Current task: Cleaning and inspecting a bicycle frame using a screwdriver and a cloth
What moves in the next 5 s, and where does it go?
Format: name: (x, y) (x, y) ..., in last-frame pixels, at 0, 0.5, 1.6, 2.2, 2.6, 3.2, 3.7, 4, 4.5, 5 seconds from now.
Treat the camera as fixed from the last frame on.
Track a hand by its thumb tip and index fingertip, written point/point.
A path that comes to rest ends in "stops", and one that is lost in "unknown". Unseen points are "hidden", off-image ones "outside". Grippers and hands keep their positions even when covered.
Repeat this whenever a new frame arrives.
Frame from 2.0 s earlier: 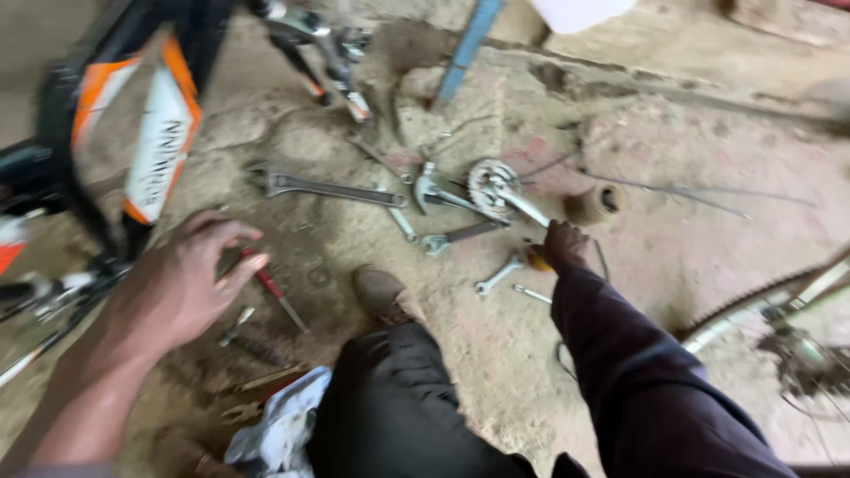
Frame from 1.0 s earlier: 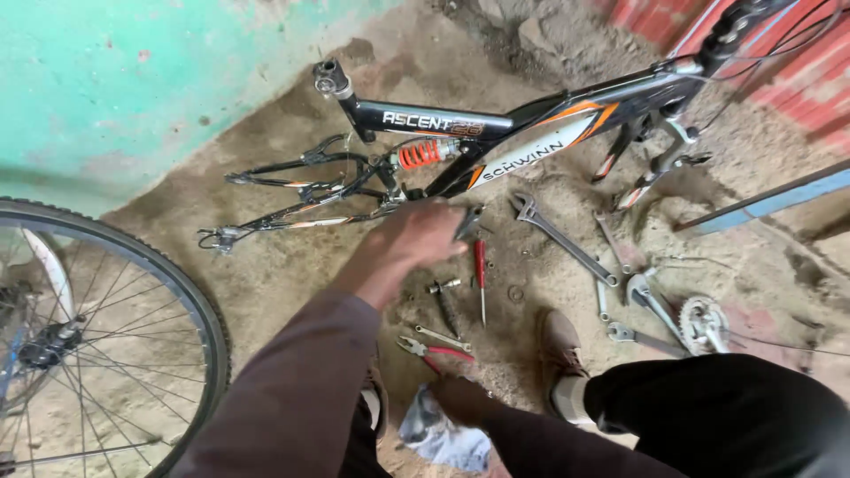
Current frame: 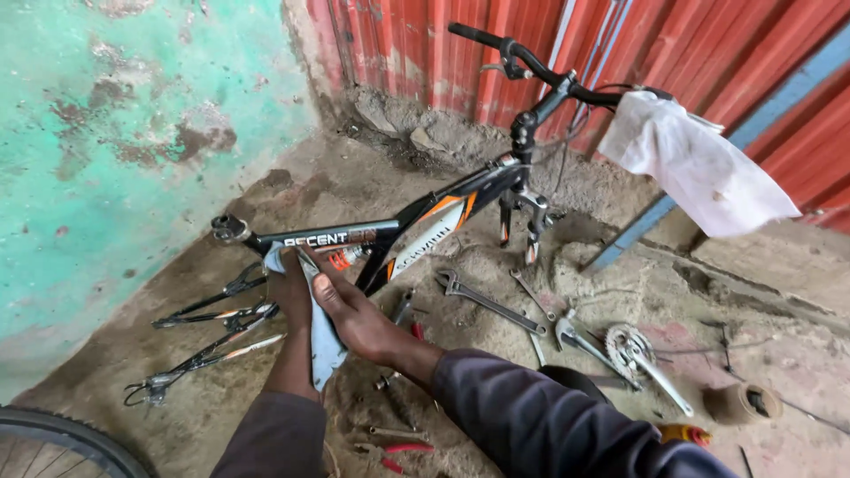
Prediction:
light blue cloth: (319, 325) (285, 297) (331, 293) (311, 274) (310, 260) (279, 262) (303, 296) (299, 264) (306, 262) (315, 266)
left hand: (294, 245)/(293, 258) (287, 257)/(288, 260) (296, 271)/(288, 256) (276, 255)/(264, 254) (299, 237)/(304, 244) (307, 254)/(318, 254) (271, 236)/(314, 245) (226, 228)/(189, 215) (217, 217)/(215, 216) (223, 241)/(203, 216)
right hand: (316, 271)/(303, 244) (308, 321)/(303, 279) (340, 271)/(342, 259) (334, 244)/(336, 242) (348, 226)/(355, 232) (309, 304)/(302, 298) (319, 319)/(298, 266) (337, 272)/(327, 245) (345, 274)/(334, 248) (346, 275)/(336, 255)

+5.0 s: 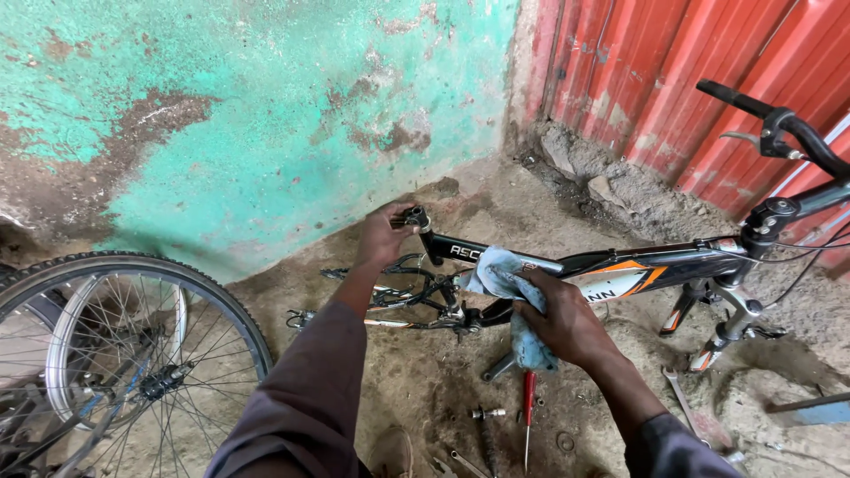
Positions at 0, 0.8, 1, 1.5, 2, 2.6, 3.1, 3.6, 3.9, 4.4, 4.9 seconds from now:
light blue cloth: (514, 292) (505, 301) (521, 329) (545, 365) (547, 430) (523, 430) (525, 430) stops
left hand: (417, 229)/(411, 203) (390, 215)/(392, 217) (365, 209)/(365, 210) (545, 371)/(517, 322) (402, 299)/(403, 292) (404, 305)/(402, 296) (403, 304)/(399, 295) (409, 308)/(404, 294) (408, 307)/(405, 297) (401, 318)/(395, 289) (405, 311)/(400, 310)
right hand: (519, 306)/(516, 283) (515, 319)/(512, 291) (524, 334)/(521, 308) (526, 320)/(525, 316) (527, 398)/(519, 393) (512, 402)/(508, 394) stops

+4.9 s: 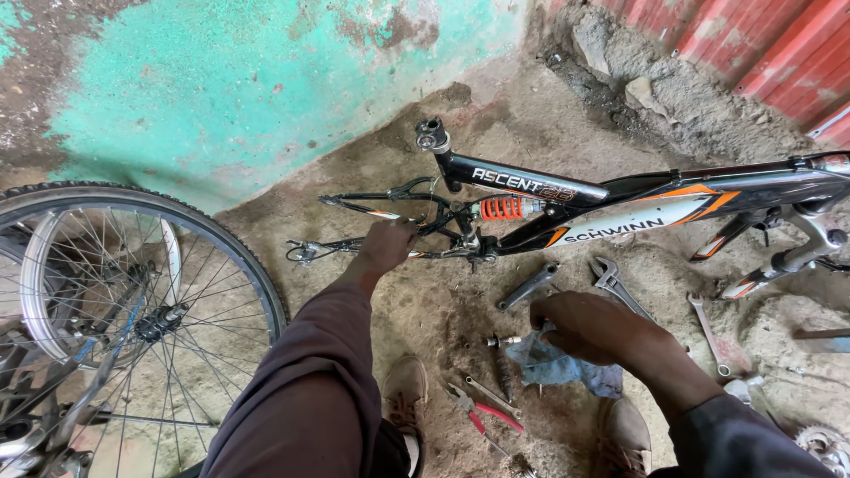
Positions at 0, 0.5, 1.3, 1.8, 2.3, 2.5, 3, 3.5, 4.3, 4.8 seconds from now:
light blue cloth: (560, 366) (560, 366) (562, 368) (561, 368) (562, 364) (564, 348) (555, 289) (566, 299) (602, 349) (566, 422)
left hand: (416, 237)/(410, 236) (417, 241)/(403, 239) (419, 234)/(414, 221) (418, 230)/(416, 217) (406, 232)/(399, 204) (429, 240)/(399, 231) (560, 260)/(535, 221) (552, 219)/(548, 239) (494, 217)/(483, 225) (430, 161)/(414, 153)
right hand: (550, 337)/(542, 325) (548, 337)/(543, 324) (550, 341)/(545, 325) (546, 343)/(541, 328) (550, 340)/(545, 320) (551, 320)/(543, 309) (570, 237)/(535, 227) (563, 258)/(570, 227) (582, 319)/(571, 302) (541, 416)/(519, 383)

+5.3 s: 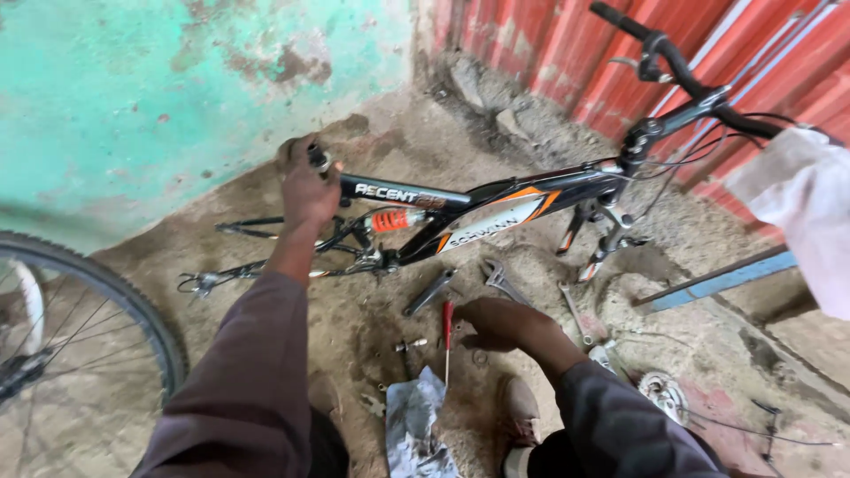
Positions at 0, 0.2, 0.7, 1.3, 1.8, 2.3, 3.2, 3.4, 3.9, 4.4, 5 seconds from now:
left hand: (338, 161)/(313, 134) (329, 156)/(309, 137) (303, 155)/(307, 129) (315, 156)/(299, 135) (329, 186)/(317, 204) (383, 188)/(367, 196) (368, 189)/(362, 207) (369, 192)/(360, 213) (420, 243)/(403, 264) (448, 260)/(419, 246) (447, 209)/(436, 204)
right hand: (467, 343)/(457, 321) (497, 285)/(495, 259) (501, 277)/(499, 259) (502, 270)/(507, 252) (508, 259)/(516, 244) (506, 257)/(514, 246) (566, 208)/(578, 214) (589, 189)/(586, 210) (613, 176)/(592, 194) (601, 174)/(592, 195) (685, 140)/(654, 124)

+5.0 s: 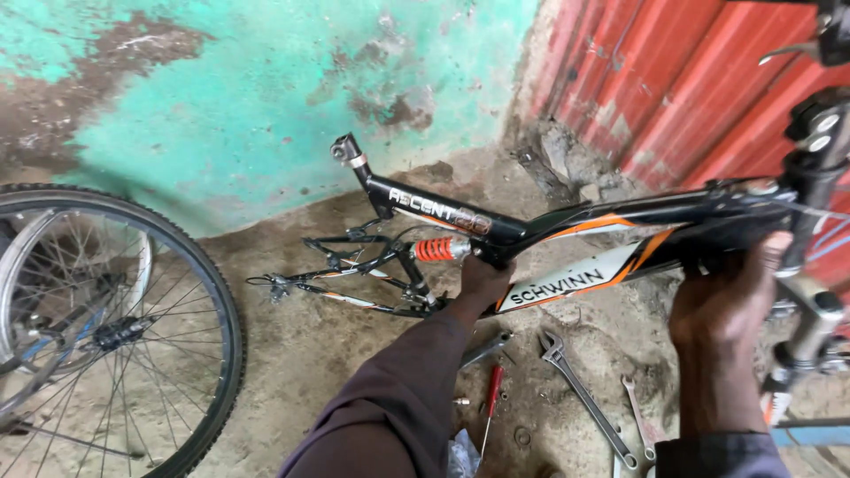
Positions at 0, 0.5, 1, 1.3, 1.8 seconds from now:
black, white and orange Schwinn bicycle frame: (534, 259) (561, 196) (543, 143) (489, 128) (446, 123)
left hand: (510, 263)/(500, 256) (517, 208)/(512, 212) (531, 171)/(523, 183) (498, 141)/(490, 161) (488, 129)/(483, 151)
right hand: (775, 239)/(741, 218) (564, 248)/(567, 236) (570, 184)/(590, 172) (503, 212)/(555, 193) (547, 199)/(583, 203)

